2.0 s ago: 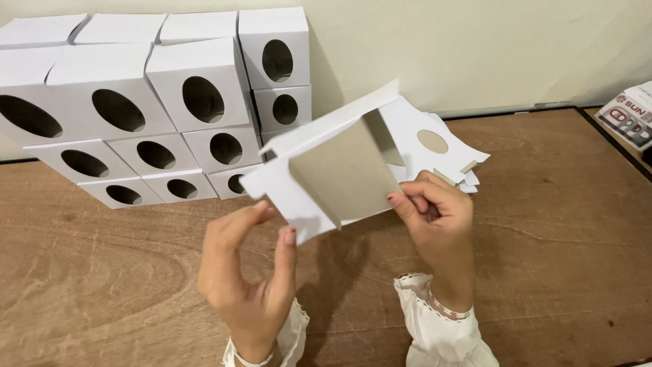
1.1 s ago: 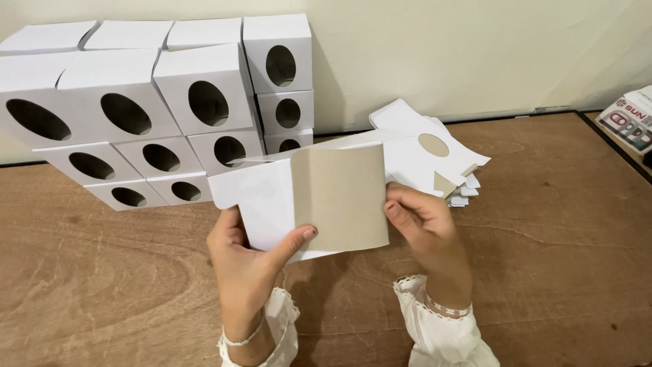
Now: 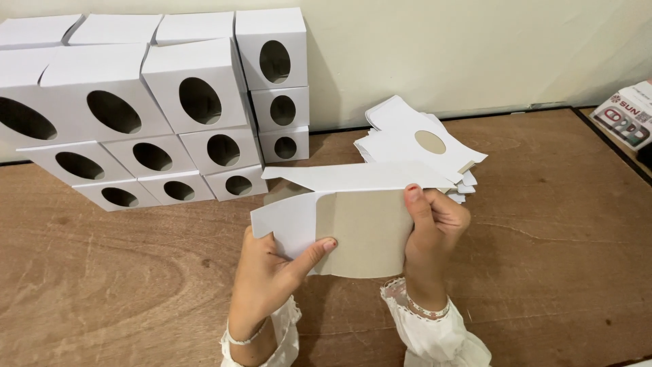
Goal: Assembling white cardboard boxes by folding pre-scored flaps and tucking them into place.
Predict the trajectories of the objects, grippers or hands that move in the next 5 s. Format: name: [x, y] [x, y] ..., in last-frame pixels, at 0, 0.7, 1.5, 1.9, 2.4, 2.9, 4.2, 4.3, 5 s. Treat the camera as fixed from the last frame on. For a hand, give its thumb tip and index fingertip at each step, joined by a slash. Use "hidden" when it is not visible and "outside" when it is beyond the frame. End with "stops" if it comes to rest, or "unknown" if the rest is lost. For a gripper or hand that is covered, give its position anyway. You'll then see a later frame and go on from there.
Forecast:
white cardboard box with oval window: [344, 216] [321, 206] [302, 200] [292, 192] [286, 193] [291, 210] [342, 213] [348, 214] [349, 209]
left hand: [332, 240]/[283, 273] [313, 231]/[281, 265] [297, 226]/[281, 225] [290, 225]/[268, 215] [283, 224]/[255, 202] [287, 229]/[263, 221] [324, 250]/[302, 271] [329, 257]/[318, 267] [274, 254]/[284, 205]
right hand: [412, 186]/[431, 230] [391, 204]/[392, 224] [385, 209]/[382, 222] [380, 209]/[378, 220] [382, 216]/[383, 229] [378, 222]/[403, 253] [417, 205]/[436, 249] [431, 200]/[447, 245] [414, 240]/[426, 255]

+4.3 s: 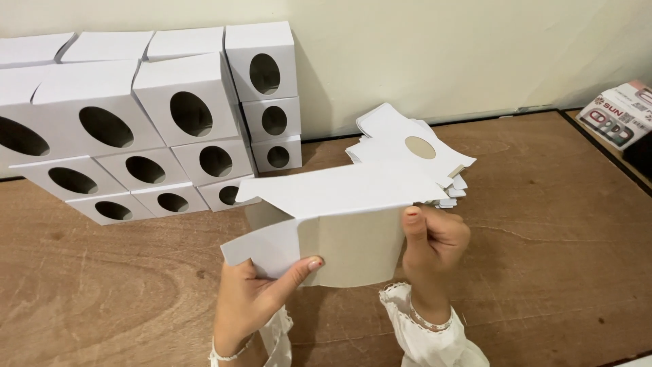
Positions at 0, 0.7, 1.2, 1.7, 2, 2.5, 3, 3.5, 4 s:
white cardboard box with oval window: [334, 222] [334, 218] [321, 188] [300, 178] [302, 194] [298, 192] [304, 197] [308, 204] [322, 212]
left hand: [317, 266]/[307, 276] [261, 263]/[271, 215] [309, 249]/[301, 270] [279, 241]/[285, 239] [276, 239]/[284, 239] [268, 233]/[272, 244] [277, 239]/[284, 250] [285, 238]/[290, 254] [298, 248]/[305, 252]
right hand: [412, 207]/[431, 250] [398, 246]/[411, 260] [409, 210]/[436, 181] [372, 233]/[377, 182] [367, 242]/[362, 232] [373, 225]/[372, 231] [378, 221]/[373, 227] [374, 210]/[373, 226] [385, 214]/[388, 236]

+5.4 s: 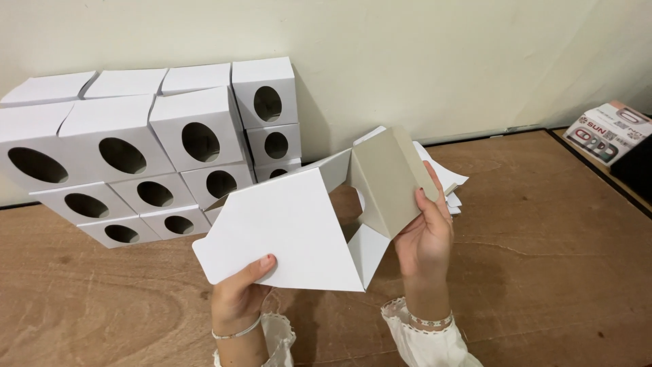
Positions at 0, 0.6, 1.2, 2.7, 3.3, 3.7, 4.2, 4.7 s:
white cardboard box with oval window: [316, 214] [319, 222] [300, 223] [363, 219] [339, 217] [335, 224] [316, 223] [309, 219]
left hand: [270, 257]/[256, 212] [274, 260]/[253, 212] [277, 260]/[255, 216] [282, 268]/[258, 232] [342, 273]/[285, 196] [331, 273]/[312, 204] [304, 264]/[286, 199] [293, 254]/[287, 196]
right hand: [419, 192]/[426, 166] [417, 245]/[408, 234] [376, 280]/[369, 222] [403, 256]/[413, 167] [417, 270]/[471, 240] [363, 215]/[364, 217] [313, 254]/[318, 255] [312, 244]/[316, 248]

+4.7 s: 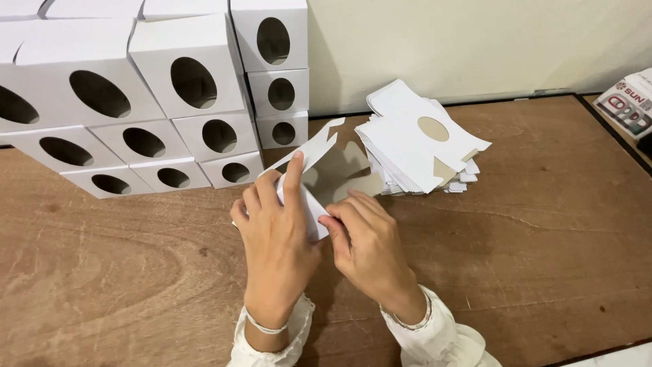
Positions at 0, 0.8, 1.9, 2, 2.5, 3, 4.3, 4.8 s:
white cardboard box with oval window: [321, 186] [340, 194] [342, 201] [339, 206] [349, 234] [350, 222] [357, 222] [367, 219]
left hand: [300, 222]/[296, 157] [328, 231]/[328, 170] [357, 232]/[304, 174] [359, 233]/[289, 173] [291, 211]/[303, 180] [274, 184]/[280, 170] [333, 230]/[328, 236] [370, 248]/[352, 251]
right hand: [324, 215]/[328, 220] [345, 200]/[342, 207] [344, 225]/[351, 218] [368, 220]/[374, 213] [374, 289]/[367, 210] [357, 266]/[365, 231] [391, 218]/[400, 229] [375, 237]/[387, 241]

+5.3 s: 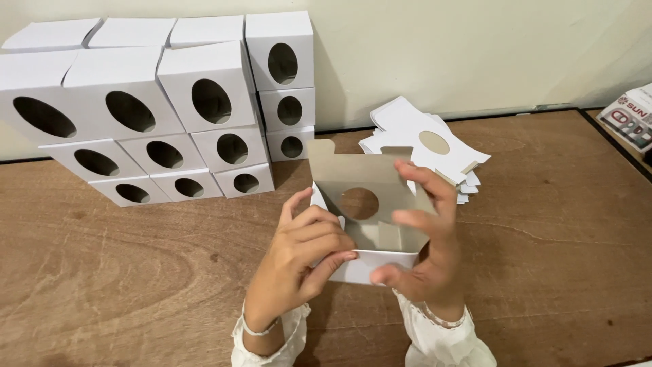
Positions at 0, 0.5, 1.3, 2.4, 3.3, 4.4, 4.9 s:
white cardboard box with oval window: [367, 216] [368, 209] [348, 188] [344, 197] [381, 173] [323, 193] [359, 191]
left hand: [355, 251]/[353, 255] [324, 241]/[334, 243] [355, 220]/[336, 203] [346, 215]/[347, 222] [327, 224]/[319, 226] [307, 193]/[276, 173] [349, 203]/[338, 177]
right hand: [379, 276]/[397, 218] [403, 292]/[444, 163] [358, 213]/[369, 173] [338, 256]/[369, 174] [362, 224]/[383, 187] [332, 248]/[369, 190] [357, 239]/[388, 204]

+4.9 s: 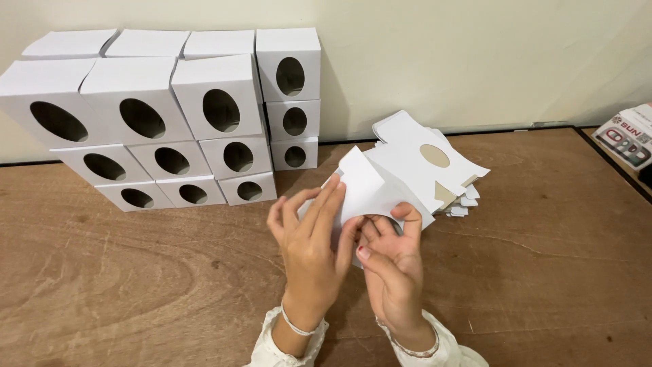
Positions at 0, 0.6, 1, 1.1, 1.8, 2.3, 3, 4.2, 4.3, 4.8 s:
white cardboard box with oval window: [365, 202] [367, 211] [376, 218] [376, 225] [367, 231] [394, 217] [410, 210] [318, 197] [327, 207] [346, 219]
left hand: [355, 213]/[345, 188] [307, 201]/[306, 179] [330, 229]/[333, 210] [332, 238]/[340, 224] [319, 218]/[329, 247] [343, 225]/[345, 238] [350, 235]/[347, 252] [295, 236]/[308, 221] [306, 244]/[301, 247] [325, 231]/[319, 238]
right hand: [361, 249]/[392, 215] [364, 287]/[440, 175] [380, 244]/[411, 179] [384, 246]/[407, 181] [373, 260]/[382, 206] [398, 242]/[418, 197] [437, 221]/[454, 177] [359, 266]/[363, 225] [363, 243]/[356, 221] [351, 238]/[356, 208]

